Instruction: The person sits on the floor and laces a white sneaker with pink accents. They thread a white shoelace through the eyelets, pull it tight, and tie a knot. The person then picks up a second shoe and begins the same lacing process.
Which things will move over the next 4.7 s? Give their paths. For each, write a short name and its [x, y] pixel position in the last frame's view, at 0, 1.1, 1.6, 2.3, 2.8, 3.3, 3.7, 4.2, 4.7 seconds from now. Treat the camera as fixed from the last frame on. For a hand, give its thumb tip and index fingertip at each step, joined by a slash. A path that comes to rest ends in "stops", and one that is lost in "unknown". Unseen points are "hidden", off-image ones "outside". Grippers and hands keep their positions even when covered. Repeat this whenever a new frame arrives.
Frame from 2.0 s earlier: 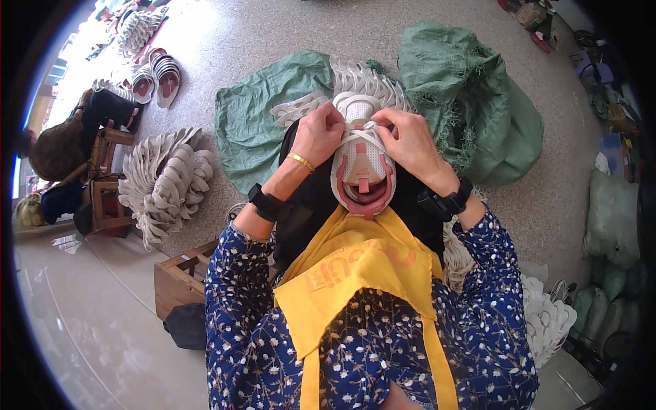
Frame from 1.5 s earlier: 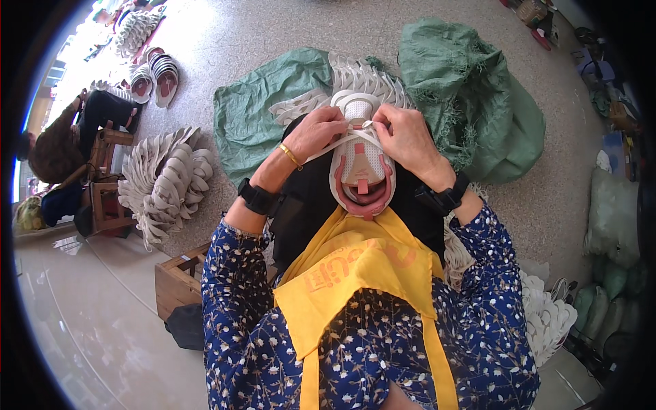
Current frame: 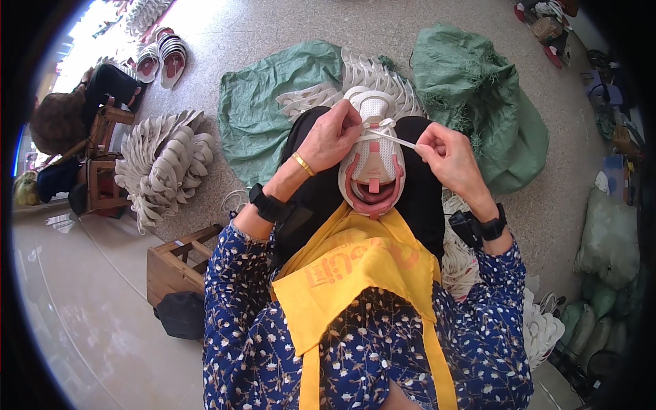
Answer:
white shoelace: [375, 132] [362, 133] [369, 132] [371, 129] [371, 128] stops
left hand: [359, 129]/[353, 123] [339, 141]/[330, 136] [341, 151]/[337, 146] [300, 152]/[292, 152] [187, 174]/[182, 175] [153, 191]/[151, 194] [138, 141]/[137, 145] [321, 169]/[314, 170] [338, 139]/[331, 137]
right hand: [413, 145]/[418, 148] [375, 127]/[379, 124] [397, 133]/[399, 130] [442, 157]/[442, 155] [520, 202]/[519, 201] [528, 210]/[526, 211] [528, 187]/[526, 187] [418, 165]/[412, 157] [399, 130]/[395, 112]

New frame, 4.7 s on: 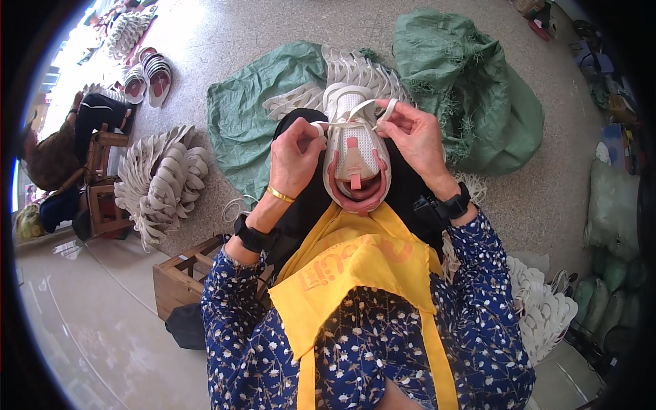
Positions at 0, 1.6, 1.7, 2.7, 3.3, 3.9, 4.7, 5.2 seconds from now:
white shoelace: [348, 121] [353, 121] [353, 121] [354, 120] [352, 116] [345, 120] [339, 123] [378, 122]
left hand: [321, 139]/[314, 138] [334, 130]/[333, 126] [335, 130]/[335, 127] [346, 136]/[330, 127] [341, 142]/[337, 123] [336, 138]/[329, 126] [331, 132]/[328, 125] [352, 134]/[339, 124]
right hand: [381, 122]/[376, 104] [374, 127]/[375, 121] [374, 127]/[376, 121] [379, 135]/[380, 123] [381, 136]/[376, 131] [351, 156]/[350, 149] [343, 130]/[346, 129] [390, 97]/[392, 106]

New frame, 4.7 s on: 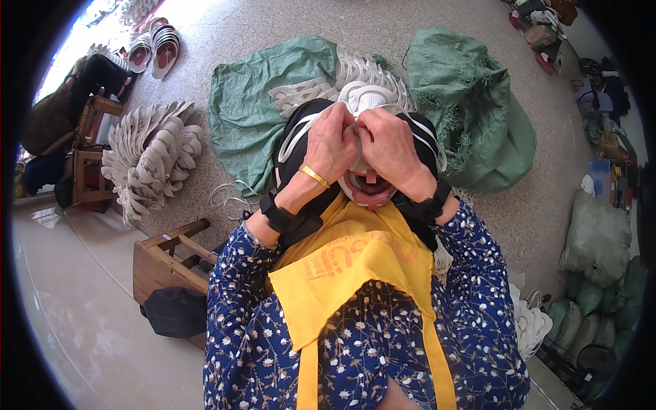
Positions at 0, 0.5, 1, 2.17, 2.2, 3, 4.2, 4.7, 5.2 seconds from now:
white shoelace: [357, 119] [403, 123] [385, 124] [374, 131] stops
white sneaker with pink accents: [364, 147] [378, 151] [373, 150] stops
left hand: [347, 126]/[346, 120] [369, 131]/[360, 119] [361, 121]/[356, 127] [349, 137]/[339, 133] [352, 137]/[341, 134] [355, 126]/[357, 122] [352, 129]/[357, 120] [359, 141]/[350, 135] [337, 137]/[326, 128]
right hand: [360, 127]/[362, 126] [428, 101]/[428, 110] [445, 101]/[445, 118] [399, 145]/[403, 143] [398, 146]/[402, 145] [390, 144]/[394, 145] [398, 153]/[407, 154] [383, 133]/[388, 124] [383, 143]/[390, 126]

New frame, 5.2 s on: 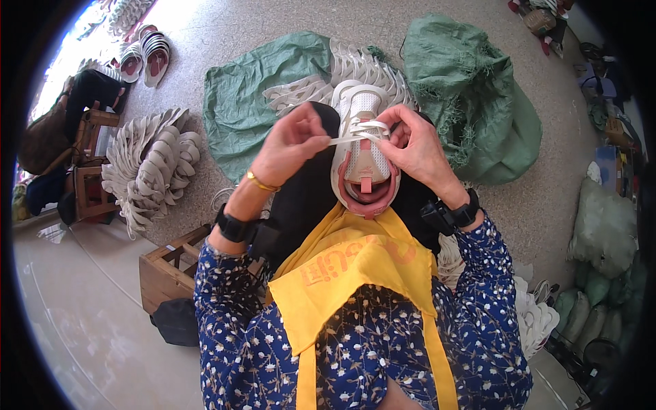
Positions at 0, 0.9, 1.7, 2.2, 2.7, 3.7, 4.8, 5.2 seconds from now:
left hand: [328, 139]/[317, 130] [343, 151]/[339, 144] [251, 152]/[246, 150] [153, 178]/[149, 179] [152, 164]/[149, 163] [323, 144]/[317, 143] [332, 128]/[328, 130] [348, 132]/[339, 133]
right hand: [377, 142]/[384, 123] [400, 149]/[399, 137] [466, 171]/[466, 166] [502, 198]/[501, 195] [499, 193]/[500, 193] [396, 134]/[393, 117] [387, 138]/[390, 131] [385, 139]/[391, 132]

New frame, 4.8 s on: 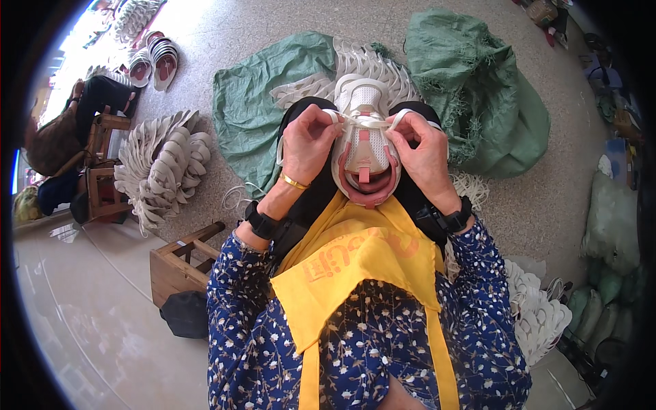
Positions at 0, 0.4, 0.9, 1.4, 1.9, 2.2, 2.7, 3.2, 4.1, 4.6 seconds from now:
white shoelace: [364, 121] [367, 122] [365, 121] [366, 120] [360, 119] [347, 118] [355, 117] [367, 118] [366, 129] [367, 127]
left hand: [335, 123]/[331, 126] [351, 127]/[342, 128] [352, 140]/[340, 132] [346, 141]/[343, 124] [345, 142]/[340, 130] [343, 135]/[341, 129] [342, 133]/[341, 125] [356, 133]/[352, 126] [173, 150]/[172, 155] [332, 142]/[331, 126]
right hand: [390, 132]/[393, 125] [389, 133]/[394, 126] [391, 147]/[393, 130] [394, 145]/[392, 138] [363, 177]/[363, 167] [355, 139]/[355, 131] [369, 128]/[373, 128] [372, 110]/[378, 115] [522, 166]/[521, 175] [413, 146]/[407, 143]

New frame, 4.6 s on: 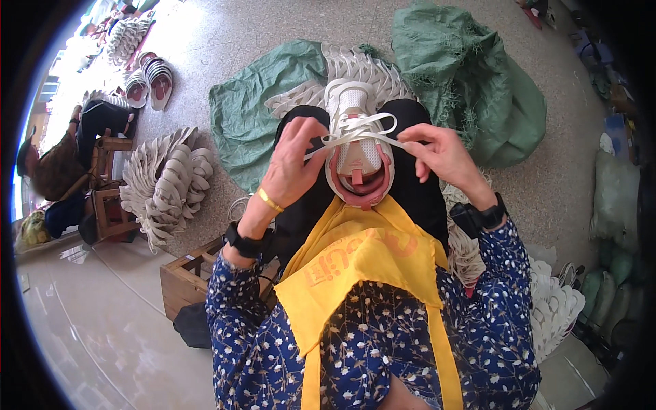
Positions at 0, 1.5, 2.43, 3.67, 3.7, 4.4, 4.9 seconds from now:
left hand: [325, 148]/[322, 133] [343, 148]/[331, 143] [291, 172]/[282, 169] [301, 150]/[297, 157] [306, 149]/[301, 156] [350, 157]/[341, 154] [346, 145]/[337, 140]
right hand: [406, 145]/[400, 141] [387, 147]/[390, 124] [387, 144]/[392, 145] [423, 119]/[437, 140] [433, 119]/[447, 142] [366, 155]/[358, 147] [377, 144]/[383, 141]

